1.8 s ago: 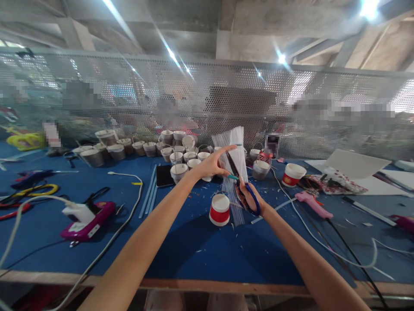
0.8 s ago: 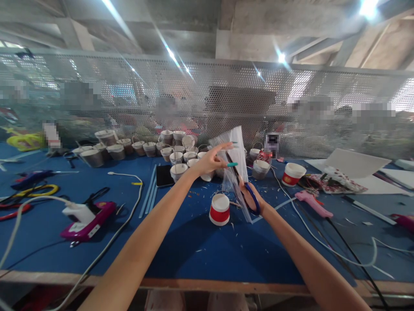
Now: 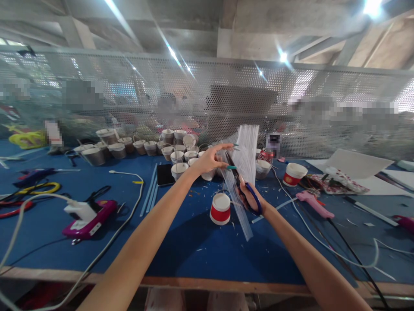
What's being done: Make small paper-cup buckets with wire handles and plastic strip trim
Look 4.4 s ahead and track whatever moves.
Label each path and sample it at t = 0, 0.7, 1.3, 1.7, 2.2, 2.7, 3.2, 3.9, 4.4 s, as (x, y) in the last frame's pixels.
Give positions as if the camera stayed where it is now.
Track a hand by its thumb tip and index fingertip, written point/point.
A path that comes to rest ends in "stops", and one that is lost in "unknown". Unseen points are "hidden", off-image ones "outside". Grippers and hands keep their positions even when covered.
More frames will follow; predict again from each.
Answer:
left hand: (231, 166)/(233, 145) (231, 167)/(234, 146) (233, 171)/(237, 146) (229, 160)/(231, 140) (222, 159)/(223, 144) (222, 165)/(225, 151) (220, 165)/(226, 154) (221, 172)/(230, 156) (221, 173)/(232, 158)

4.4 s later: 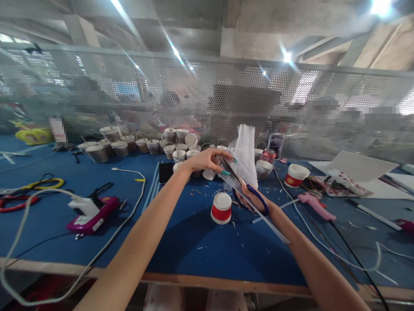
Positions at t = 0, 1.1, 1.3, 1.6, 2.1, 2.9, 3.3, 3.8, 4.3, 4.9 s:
blue-handled scissors: (246, 190) hidden hidden hidden (247, 189) (257, 185) (252, 180) (254, 195) stops
large bundle of clear plastic strips: (245, 162) (247, 163) (248, 163) (249, 163) (251, 164) (231, 164) stops
left hand: (222, 173)/(234, 157) (226, 177)/(237, 161) (226, 177)/(237, 162) (227, 177)/(238, 163) (230, 182)/(241, 168) (207, 154)/(208, 137) (192, 140)/(189, 131) (203, 142)/(201, 137) (210, 148)/(208, 144) (215, 148)/(213, 145)

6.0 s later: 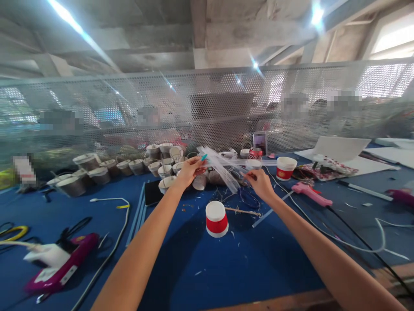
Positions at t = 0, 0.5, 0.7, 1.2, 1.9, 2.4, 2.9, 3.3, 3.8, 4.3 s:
thin bunch of clear plastic strips: (245, 162) (242, 162) (246, 170) (246, 167) (231, 178) (217, 187) (217, 197) (212, 198) (215, 197) (221, 195)
left hand: (206, 160)/(204, 160) (207, 162)/(206, 159) (210, 164)/(209, 161) (207, 166)/(205, 165) (199, 186)/(197, 187) (200, 188)/(198, 182) (212, 199)/(216, 196) (197, 189)/(201, 188) (177, 185)/(178, 176) (201, 199)/(204, 188)
right hand: (244, 174)/(246, 179) (236, 184)/(236, 169) (240, 178)/(239, 179) (246, 174)/(253, 183) (243, 179)/(247, 183) (248, 171)/(238, 178) (231, 180)/(219, 195) (234, 179)/(228, 188) (239, 175)/(243, 184) (239, 175)/(243, 184)

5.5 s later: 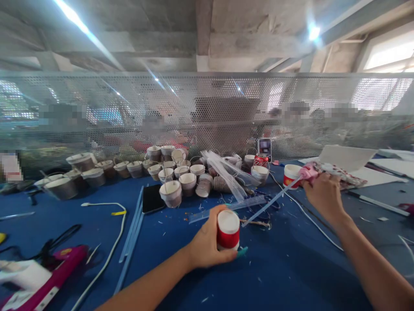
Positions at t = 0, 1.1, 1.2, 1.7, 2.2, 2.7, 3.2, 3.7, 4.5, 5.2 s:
red and white paper cup: (228, 231) (216, 209) (217, 210) (219, 214) (186, 198) (182, 206) stops
pink hot glue gun: hidden (256, 193) (256, 194) (261, 190) (269, 186) (265, 188) (264, 186) (270, 184) (275, 185) (256, 209)
grey wrapped cup with wire handle: (222, 184) (222, 184) (222, 184) (222, 184) (222, 184) (222, 184) (222, 184) (226, 182) (213, 191) (219, 202)
left hand: (232, 248)/(225, 208) (217, 212)/(217, 201) (217, 212)/(217, 201) (226, 225)/(218, 200) (191, 200)/(182, 186) (210, 214)/(216, 200) (211, 211)/(215, 197) (219, 185)/(224, 169) (222, 200)/(214, 189) (224, 210)/(223, 199)

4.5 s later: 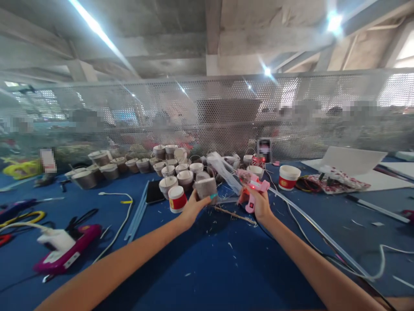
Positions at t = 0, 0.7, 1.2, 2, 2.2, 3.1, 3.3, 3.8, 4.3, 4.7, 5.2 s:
pink hot glue gun: (254, 184) (240, 205) stops
grey wrapped cup with wire handle: (206, 187) (210, 197) stops
left hand: (211, 196)/(207, 186) (212, 205)/(213, 195) (212, 207)/(214, 194) (211, 206)/(213, 195) stops
right hand: (246, 187)/(244, 188) (229, 213)/(226, 204) (231, 210)/(233, 209) (231, 209)/(239, 218) (231, 209)/(239, 218) (231, 210)/(240, 220) (231, 210)/(239, 219) (231, 210)/(236, 217) (231, 211)/(241, 220) stops

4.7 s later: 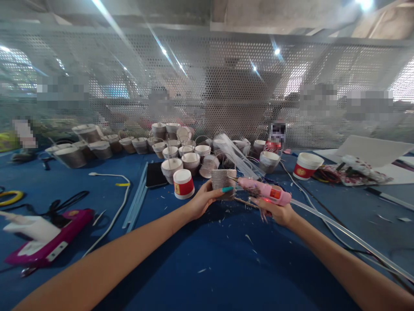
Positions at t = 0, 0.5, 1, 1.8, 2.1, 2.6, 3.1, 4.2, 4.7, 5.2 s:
pink hot glue gun: (265, 191) (265, 191) (265, 192) (270, 188) (269, 188) (268, 190) (266, 192) hidden (267, 197) (265, 200)
grey wrapped cup with wire handle: (224, 183) (223, 183) (223, 183) (227, 188) stops
left hand: (226, 190)/(227, 179) (226, 190)/(227, 178) (226, 190)/(226, 180) (224, 193)/(230, 186) (224, 196)/(232, 188) (225, 195)/(231, 187) (224, 195)/(231, 187) (223, 194)/(232, 188) (223, 192)/(232, 190) (222, 192)/(232, 192)

